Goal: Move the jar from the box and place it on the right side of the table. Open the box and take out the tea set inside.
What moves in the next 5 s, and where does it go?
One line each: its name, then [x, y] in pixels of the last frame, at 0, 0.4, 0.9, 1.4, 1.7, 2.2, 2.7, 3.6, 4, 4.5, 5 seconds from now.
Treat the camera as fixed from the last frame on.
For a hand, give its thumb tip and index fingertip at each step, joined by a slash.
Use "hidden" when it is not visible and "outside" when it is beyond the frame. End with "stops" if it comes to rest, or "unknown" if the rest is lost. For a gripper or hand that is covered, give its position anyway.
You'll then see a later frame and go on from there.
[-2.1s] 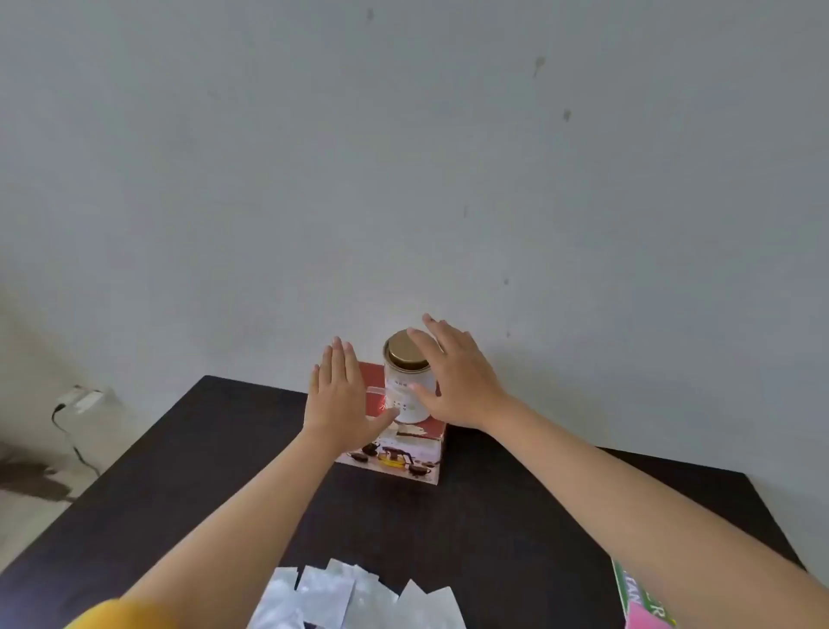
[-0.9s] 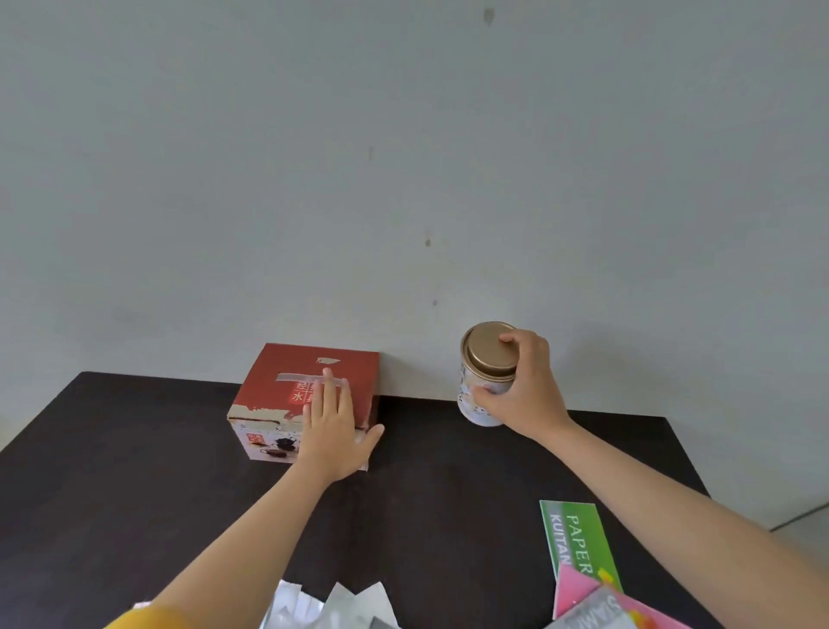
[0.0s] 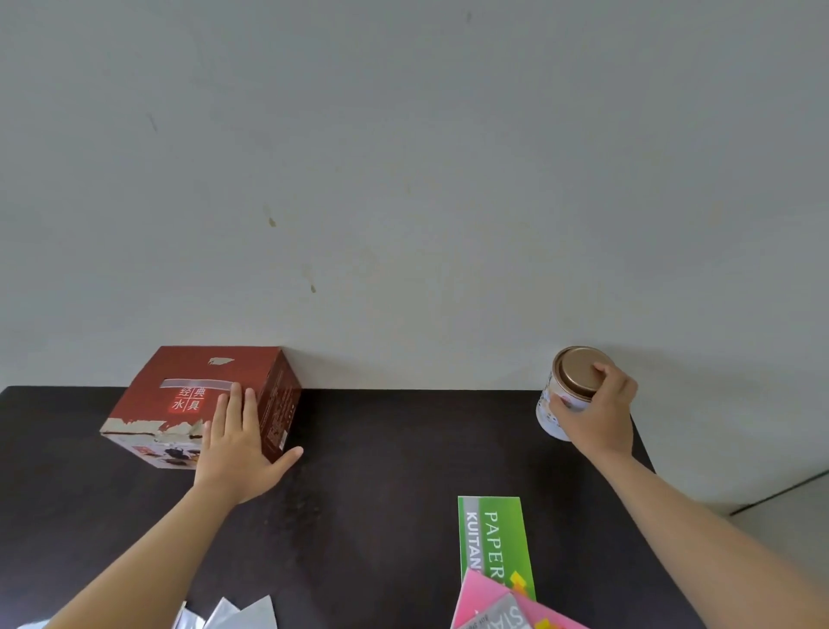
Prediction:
red cardboard tea set box: [203, 405] [203, 405] [203, 405] [207, 409] [218, 406] [221, 406] [215, 408] [174, 483] [139, 502] [194, 469] [193, 470]
left hand: [303, 445]/[249, 388] [305, 446]/[250, 389] [293, 429]/[249, 386] [151, 440]/[139, 393] [153, 442]/[155, 392] [164, 436]/[165, 395] [167, 435]/[134, 387] [91, 549]/[60, 507] [16, 467]/[3, 428] [119, 431]/[112, 394] [125, 432]/[129, 399]
right hand: [550, 401]/[595, 367] [551, 403]/[593, 366] [431, 417]/[462, 363] [189, 474]/[198, 413] [181, 473]/[195, 426] [163, 471]/[192, 433] [174, 458]/[204, 413] [127, 560]/[208, 494] [119, 473]/[190, 427] [171, 435]/[216, 383] [141, 454]/[174, 415]

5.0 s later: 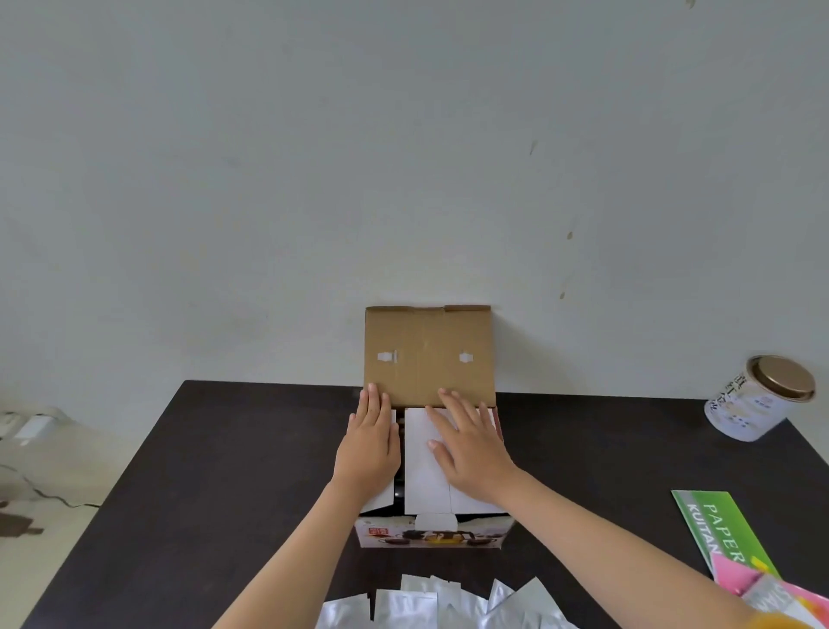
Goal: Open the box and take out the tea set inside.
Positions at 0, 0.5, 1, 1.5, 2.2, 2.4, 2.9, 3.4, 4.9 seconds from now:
stack of round wooden coasters: hidden hidden [470, 468] [470, 468] [470, 468] [470, 468] [465, 465] [466, 474] [640, 427]
left hand: [392, 420]/[381, 389] [383, 422]/[381, 389] [384, 423]/[381, 387] [386, 421]/[380, 388] [391, 433]/[407, 388] [374, 428]/[384, 393] [409, 468]/[372, 419] [410, 471]/[399, 421] [481, 494]/[405, 446]
right hand: [433, 438]/[429, 405] [428, 439]/[403, 419] [455, 378]/[458, 355] [476, 450]/[499, 410] [449, 467]/[471, 427] [450, 468]/[473, 426] [437, 489]/[467, 416] [453, 506]/[453, 427] [620, 445]/[635, 415]

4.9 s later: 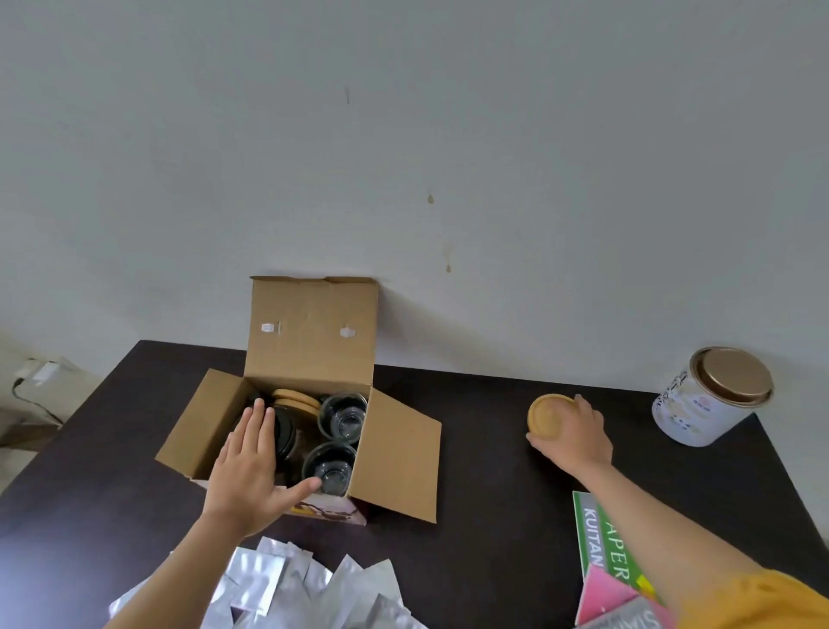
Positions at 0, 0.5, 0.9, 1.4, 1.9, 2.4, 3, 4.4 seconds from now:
stack of round wooden coasters: [552, 418] [544, 399] stops
glass teacup with black handle: [345, 419] [345, 419] [345, 419] [336, 415] [343, 389] [572, 444] [624, 418] [623, 399]
right hand: [528, 435]/[558, 404] [511, 416]/[544, 388] [368, 401]/[383, 377] [306, 433]/[345, 390] [316, 415]/[351, 363] [562, 476]/[575, 424] [625, 441]/[616, 393] [292, 469]/[320, 457]

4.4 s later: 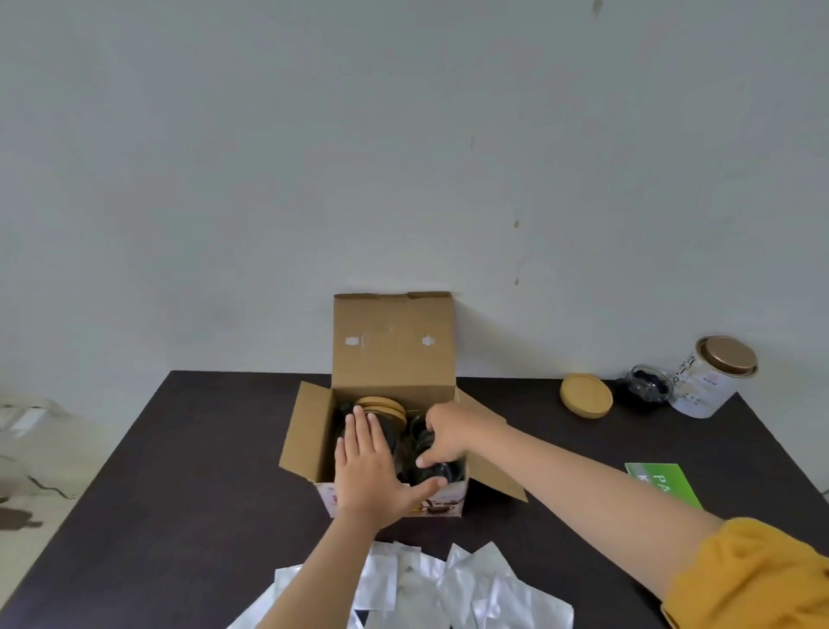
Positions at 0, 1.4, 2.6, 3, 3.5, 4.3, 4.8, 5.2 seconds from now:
glass teacup with black handle: [437, 455] [665, 432] [665, 420] stops
glass teacup with black handle: [433, 431] [433, 431] [433, 431] [433, 431] [430, 435] [427, 419] [546, 409] [713, 452]
right hand: [415, 461]/[439, 447] [648, 436]/[671, 427] [602, 413]/[625, 389] [436, 411]/[434, 392] [419, 443]/[427, 432] [410, 437]/[421, 400] [534, 429]/[546, 385] [707, 476]/[714, 446]

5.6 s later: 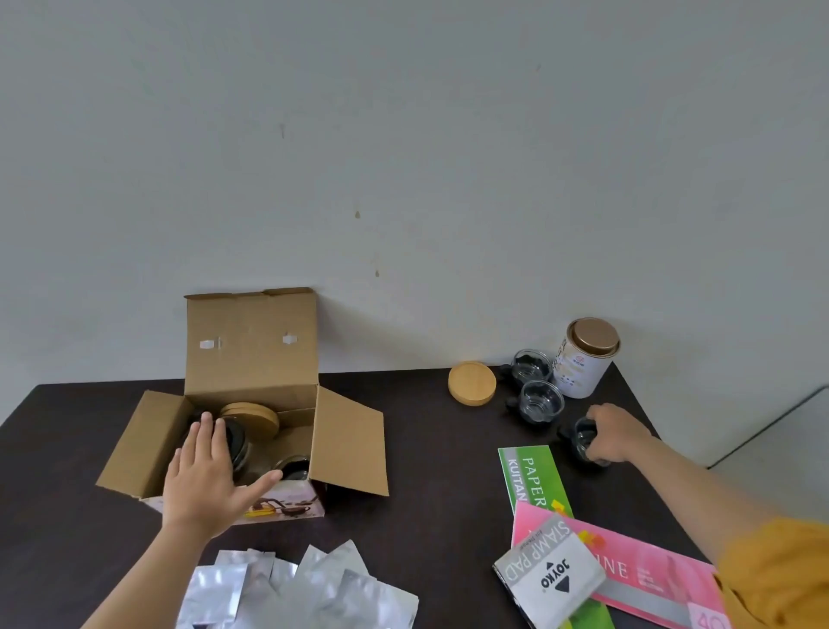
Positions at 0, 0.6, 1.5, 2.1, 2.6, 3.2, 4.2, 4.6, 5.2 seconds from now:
glass teacup with black handle: [588, 441] [589, 408] stops
glass teacup with black handle: [294, 468] [294, 468] [294, 468] [294, 468] [300, 471] [340, 404] [583, 451] [561, 444] [549, 442]
right hand: [590, 461]/[590, 431] [595, 423]/[585, 391] [484, 404]/[480, 383] [272, 449]/[276, 441] [269, 478]/[284, 460] [322, 417]/[349, 393] [563, 444]/[601, 441] [539, 434]/[578, 432] [528, 446]/[568, 428]

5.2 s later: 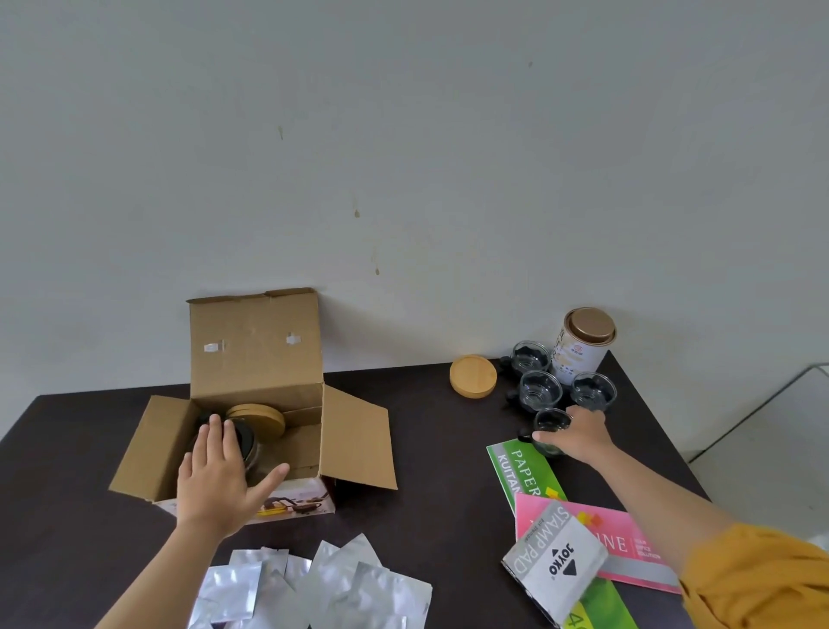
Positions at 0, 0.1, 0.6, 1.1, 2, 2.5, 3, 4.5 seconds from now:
stack of round wooden coasters: [256, 420] [256, 420] [256, 420] [255, 416] [248, 411] [244, 409] [272, 368] [389, 430]
left hand: [285, 460]/[231, 434] [285, 460]/[232, 435] [285, 462]/[231, 434] [289, 464]/[237, 434] [287, 458]/[236, 430] [289, 458]/[236, 434] [288, 458]/[236, 434] [281, 468]/[221, 418]
right hand: [531, 434]/[567, 415] [531, 434]/[571, 411] [395, 408]/[403, 384] [253, 406]/[272, 417] [232, 399]/[268, 404] [224, 401]/[277, 409] [276, 361]/[313, 365] [312, 401]/[341, 370]

